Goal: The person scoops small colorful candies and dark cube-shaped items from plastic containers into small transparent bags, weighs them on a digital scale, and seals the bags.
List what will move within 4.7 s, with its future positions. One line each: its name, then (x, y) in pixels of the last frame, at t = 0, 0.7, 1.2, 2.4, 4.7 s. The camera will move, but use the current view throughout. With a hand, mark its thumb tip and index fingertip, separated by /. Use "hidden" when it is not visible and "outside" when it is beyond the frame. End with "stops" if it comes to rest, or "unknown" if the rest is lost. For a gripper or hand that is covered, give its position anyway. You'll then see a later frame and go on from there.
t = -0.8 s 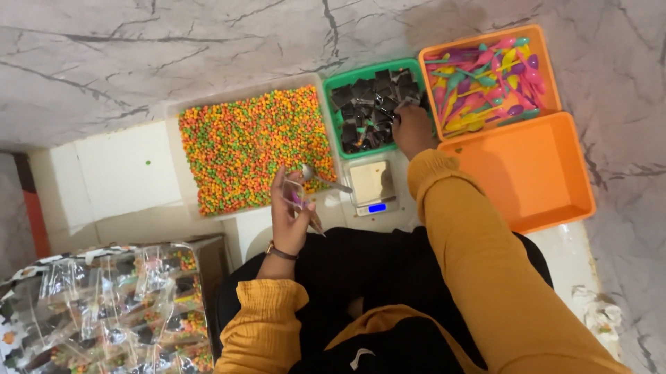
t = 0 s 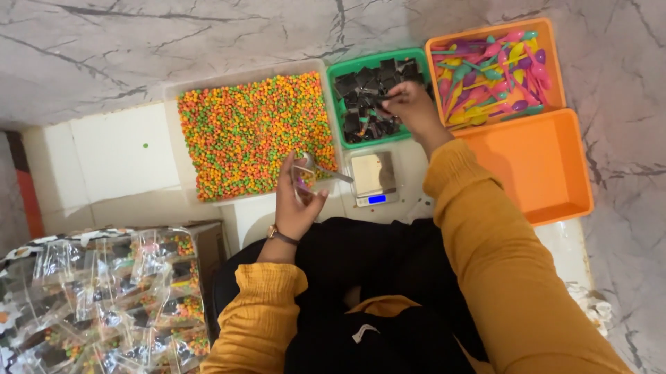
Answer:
small transparent bag of colorful candies: (304, 180) (332, 225) (342, 259) outside outside
small dark square packet: (389, 100) (334, 211) hidden outside hidden
left hand: (327, 192)/(292, 153) (358, 228)/(320, 190) (367, 260)/(339, 235) outside outside
right hand: (383, 104)/(391, 94) (346, 218)/(345, 208) (345, 257)/(348, 249) outside (582, 219)/(564, 241)

